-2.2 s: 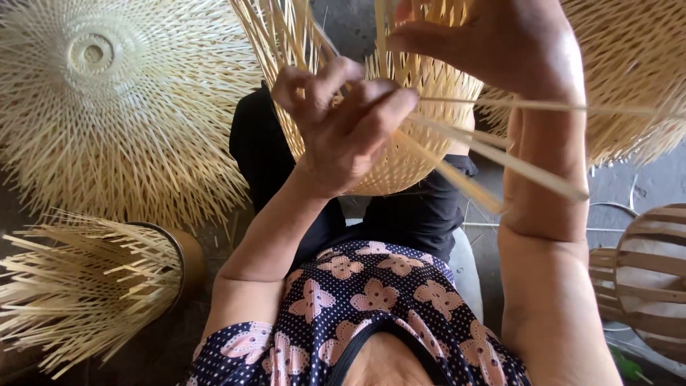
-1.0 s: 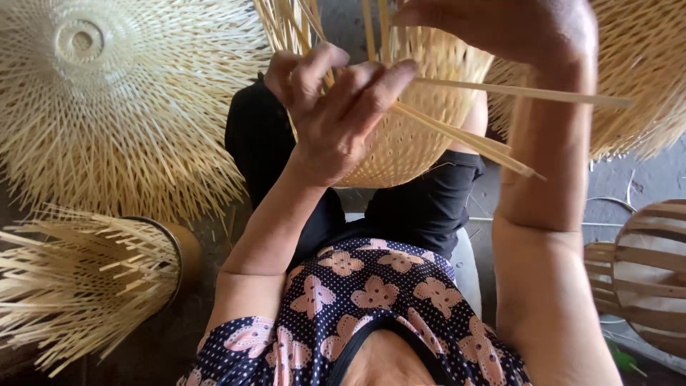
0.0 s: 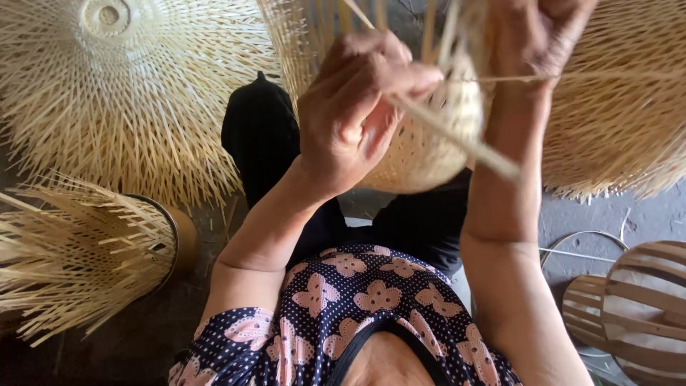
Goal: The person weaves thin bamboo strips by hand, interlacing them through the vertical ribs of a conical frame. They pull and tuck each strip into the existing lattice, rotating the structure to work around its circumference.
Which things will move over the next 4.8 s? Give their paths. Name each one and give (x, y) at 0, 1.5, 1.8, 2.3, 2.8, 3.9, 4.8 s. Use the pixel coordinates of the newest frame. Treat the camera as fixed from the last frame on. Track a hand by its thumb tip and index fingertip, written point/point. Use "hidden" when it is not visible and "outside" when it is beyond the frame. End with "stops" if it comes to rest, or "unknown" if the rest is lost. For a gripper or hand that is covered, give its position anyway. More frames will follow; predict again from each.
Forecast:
partly woven bamboo basket: (391, 96) (390, 99) (394, 96) (392, 102) (384, 107) (380, 102) (373, 99)
left hand: (427, 79)/(426, 65) (384, 87)/(372, 58) (408, 87)/(397, 60) (414, 85)/(391, 71) (401, 73)/(388, 71) (396, 97)/(386, 103) (380, 80)/(377, 75)
right hand: outside outside (483, 51)/(485, 30) (454, 61)/(466, 53) (428, 45)/(435, 44) (395, 83)/(409, 63) (462, 13)/(474, 12)

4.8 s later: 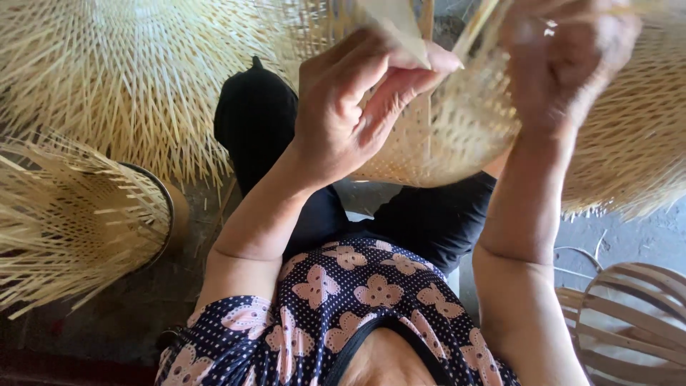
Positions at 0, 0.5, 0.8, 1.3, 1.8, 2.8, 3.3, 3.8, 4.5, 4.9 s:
partly woven bamboo basket: (413, 91) (445, 87) (438, 89) (431, 92) (432, 92) (426, 95) (432, 98) (438, 96) (447, 99) (449, 99)
left hand: (431, 72)/(434, 66) (439, 77)/(439, 66) (458, 77)/outside (449, 57)/(436, 39) (447, 61)/(444, 53) (415, 34)/outside (448, 40)/outside (447, 38)/outside (452, 37)/(459, 11) (470, 50)/(467, 31)
right hand: (515, 15)/(528, 16) (473, 67)/(504, 20) (451, 80)/(491, 47) (485, 55)/(486, 35) (504, 40)/(515, 12) (483, 45)/(496, 18) (489, 50)/(526, 68) (479, 45)/(500, 40) (482, 49)/(520, 68) (500, 43)/(520, 27)

